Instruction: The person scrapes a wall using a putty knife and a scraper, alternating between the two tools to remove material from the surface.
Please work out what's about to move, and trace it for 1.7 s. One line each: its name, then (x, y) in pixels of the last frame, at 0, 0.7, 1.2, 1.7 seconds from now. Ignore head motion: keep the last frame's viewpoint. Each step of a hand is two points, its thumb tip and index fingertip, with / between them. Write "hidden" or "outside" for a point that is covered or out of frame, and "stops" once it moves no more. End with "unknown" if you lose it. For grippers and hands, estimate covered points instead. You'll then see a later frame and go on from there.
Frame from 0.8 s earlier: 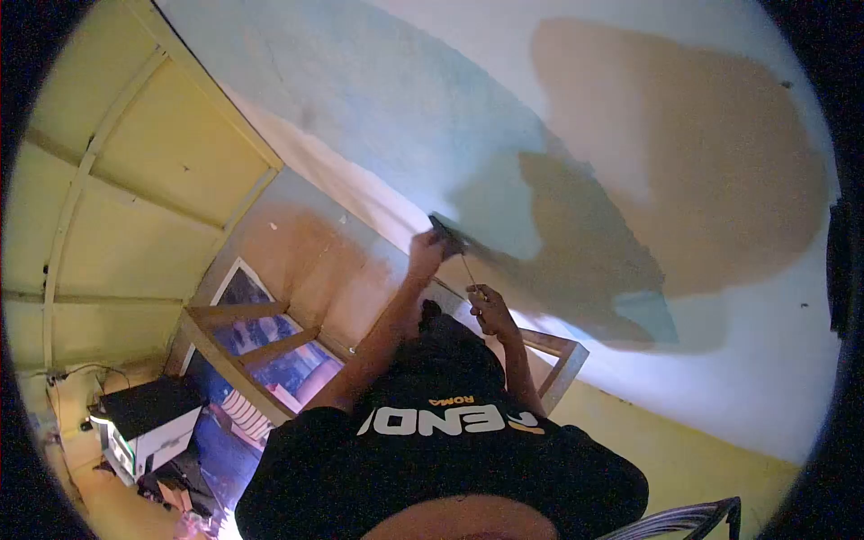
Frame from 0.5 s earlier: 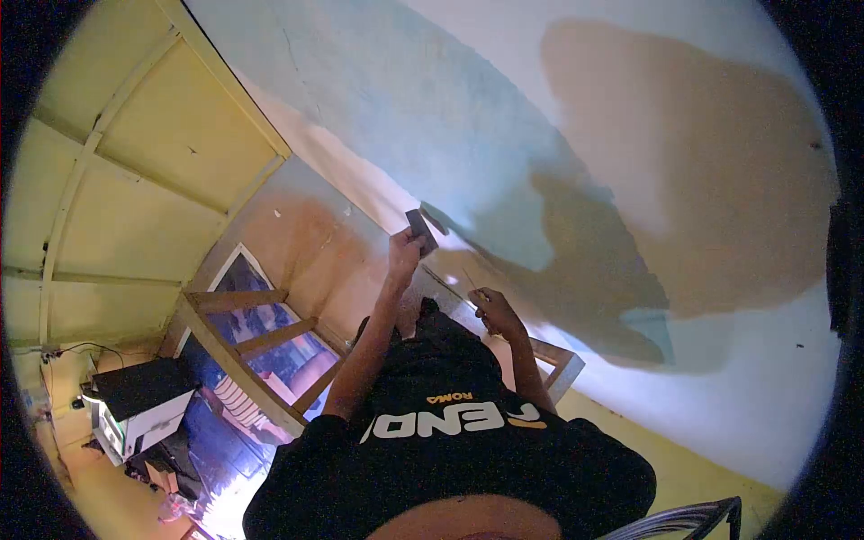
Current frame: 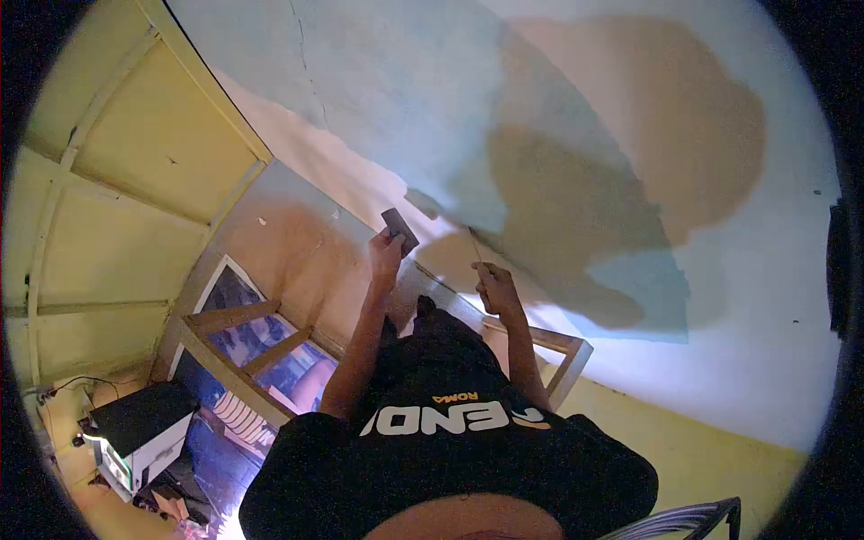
dark rectangular scraper: (400, 231) (381, 241) (392, 241) (382, 240)
thin-bladed putty knife: (479, 256) (455, 238) (431, 227) (424, 218)
left hand: (402, 236)/(407, 231) (383, 247)/(387, 239) (392, 250)/(399, 242) (381, 246)/(387, 238)
right hand: (477, 271)/(473, 267) (457, 246)/(450, 252) (435, 233)/(429, 239) (425, 231)/(422, 229)

